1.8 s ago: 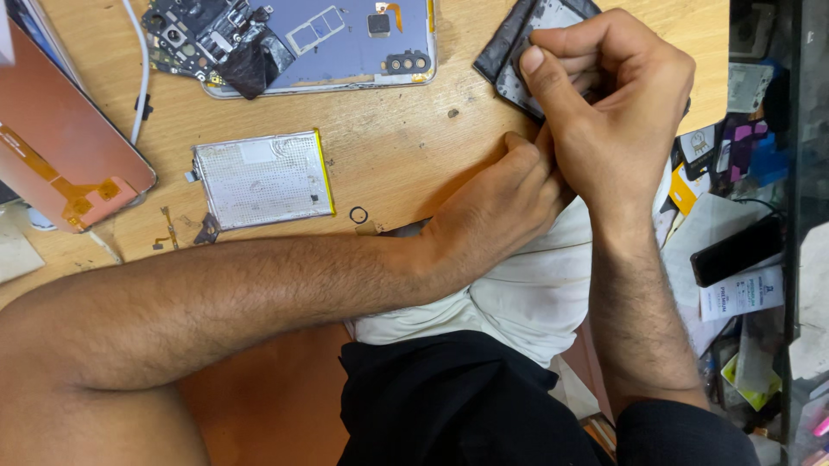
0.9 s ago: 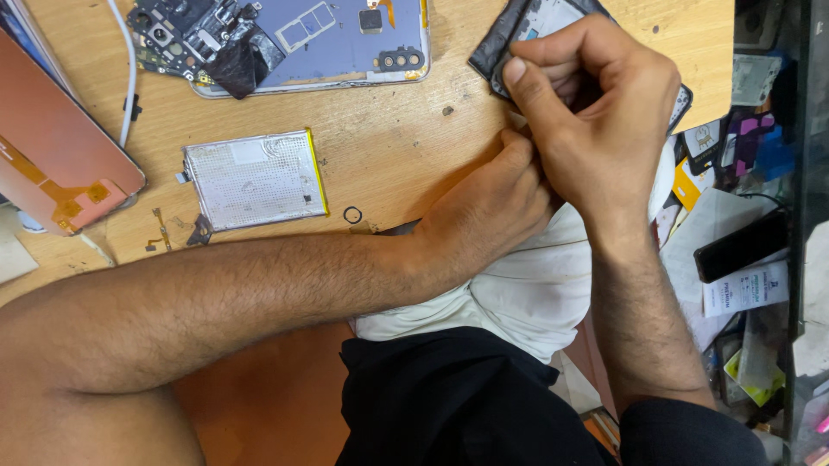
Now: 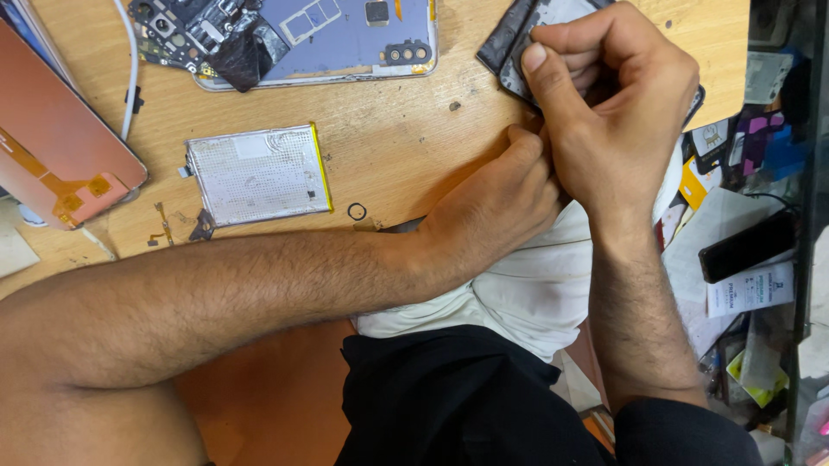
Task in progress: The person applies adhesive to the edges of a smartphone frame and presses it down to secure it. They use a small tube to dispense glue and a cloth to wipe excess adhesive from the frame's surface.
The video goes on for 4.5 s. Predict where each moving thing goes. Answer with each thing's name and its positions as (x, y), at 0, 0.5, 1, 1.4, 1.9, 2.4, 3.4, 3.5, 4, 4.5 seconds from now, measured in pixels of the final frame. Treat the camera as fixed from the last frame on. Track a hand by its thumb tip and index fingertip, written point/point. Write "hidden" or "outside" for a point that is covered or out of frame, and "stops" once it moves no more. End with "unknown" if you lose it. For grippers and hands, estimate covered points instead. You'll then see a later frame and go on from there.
right hand: (536, 47)/(543, 49) (536, 49)/(542, 53) (536, 46)/(546, 46) (525, 61)/(535, 60) (520, 57)/(531, 55) (533, 47)/(545, 48) (533, 46)/(546, 47) (532, 48)/(544, 48) (527, 59)/(537, 61) (536, 44)/(546, 45)

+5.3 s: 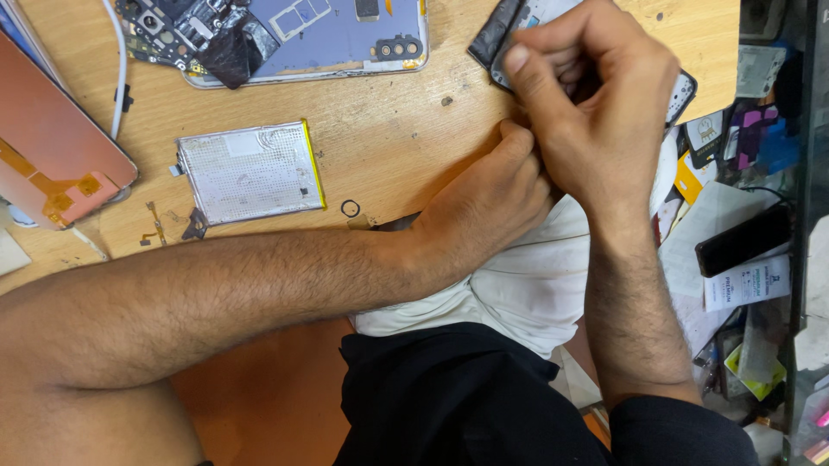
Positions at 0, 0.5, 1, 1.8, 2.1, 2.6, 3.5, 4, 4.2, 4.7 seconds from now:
smartphone frame with silver plate and black rim: (589, 69) (593, 69) (594, 67) (567, 92) (598, 79) stops
small translucent bottle with needle nozzle: hidden hidden hidden outside outside outside (651, 29) (637, 30) (650, 12) outside
left hand: (517, 176)/(510, 147) (517, 176)/(507, 153) (516, 177)/(507, 154) (528, 179)/(584, 122) (531, 169)/(611, 119) (544, 173)/(637, 124) (540, 168)/(602, 111) stops
right hand: (521, 51)/(530, 48) (524, 39)/(537, 40) (526, 44)/(535, 44) (641, 1)/outside (769, 61)/(807, 35) outside (688, 15)/outside (676, 3)/outside (703, 6)/outside outside

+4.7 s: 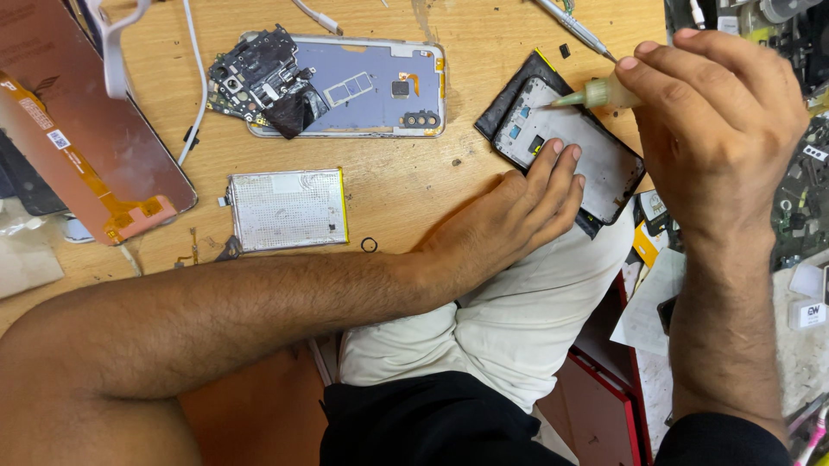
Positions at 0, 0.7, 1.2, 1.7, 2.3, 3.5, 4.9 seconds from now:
small translucent bottle with needle nozzle: (618, 92) (634, 73) (695, 118) (787, 260) (789, 247) stops
small dark flat scraper blade: (602, 93) (602, 93) (602, 93) (602, 93) (602, 93) (556, 85) (542, 87)
left hand: (522, 219)/(574, 177) (520, 219)/(572, 178) (516, 219)/(572, 179) (529, 215)/(591, 183) (548, 226)/(600, 187) (542, 230)/(590, 182) (536, 237)/(582, 184)
right hand: (663, 96)/(646, 84) (669, 85)/(667, 64) (671, 131)/(718, 101) (788, 254)/outside (697, 139)/(707, 129) (576, 94)/(584, 68) (556, 91)/(564, 85)

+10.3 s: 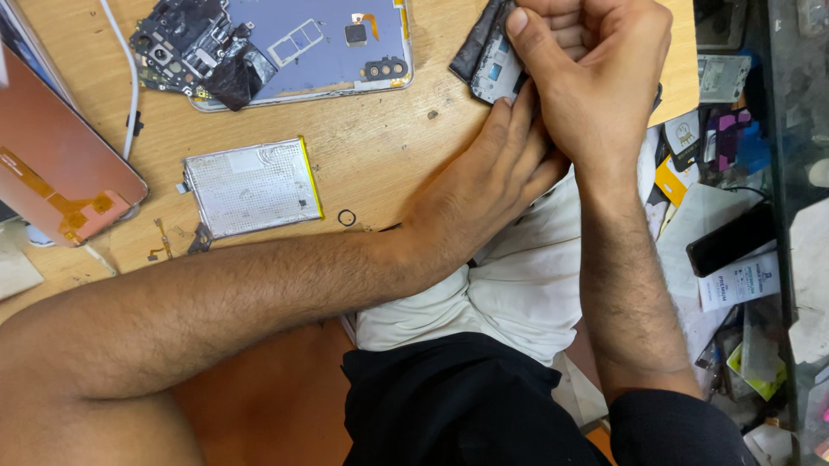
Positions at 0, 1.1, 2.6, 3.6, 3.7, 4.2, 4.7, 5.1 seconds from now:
smartphone frame with silver plate and black rim: (561, 80) (559, 78) (554, 83) (552, 82) (552, 82) (565, 86) (586, 91) (583, 104)
small dark flat scraper blade: hidden hidden (506, 12) (503, 14) (503, 12) (510, 15) (536, 12) hidden
left hand: (511, 190)/(562, 128) (507, 189)/(562, 128) (514, 193)/(567, 127) (508, 192)/(563, 127) (509, 194)/(562, 127) (518, 193)/(570, 133) (527, 191)/(579, 134) (535, 189)/(589, 130)
right hand: (519, 11)/(520, 6) (521, 29)/(521, 10) (519, 16)/outside (516, 16)/outside (515, 12)/outside (519, 16)/outside (543, 23)/(551, 2) (560, 23)/outside

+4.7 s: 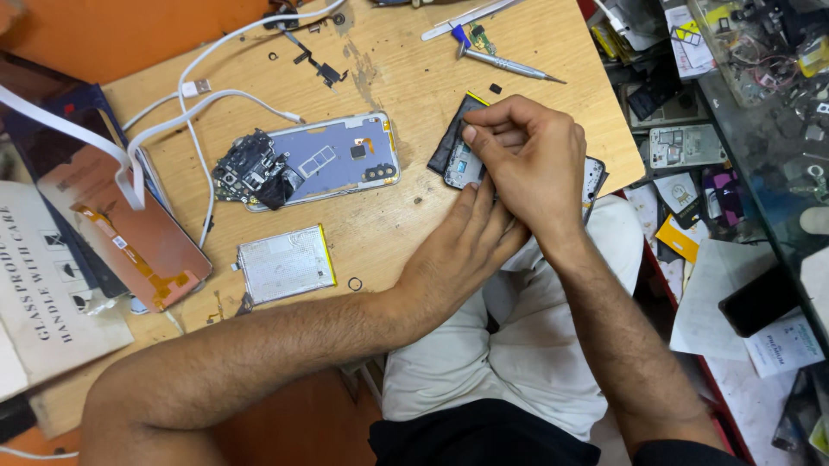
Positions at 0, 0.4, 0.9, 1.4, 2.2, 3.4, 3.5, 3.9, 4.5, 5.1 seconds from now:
smartphone frame with silver plate and black rim: (522, 170) (516, 179) (513, 184) (512, 184) (510, 189) stops
left hand: (494, 249)/(522, 201) (495, 245)/(523, 197) (495, 243)/(502, 211) (495, 239)/(500, 211) (491, 248)/(499, 215) (493, 248)/(494, 219) (492, 247)/(494, 220) stops
right hand: (469, 132)/(472, 119) (477, 131)/(467, 107) (480, 119)/(466, 111) (478, 122)/(467, 114) (464, 123)/(468, 120) (475, 121)/(472, 122) (475, 123)/(472, 123) (475, 121)/(470, 124) (475, 122)/(471, 124) (489, 124)/(478, 129)

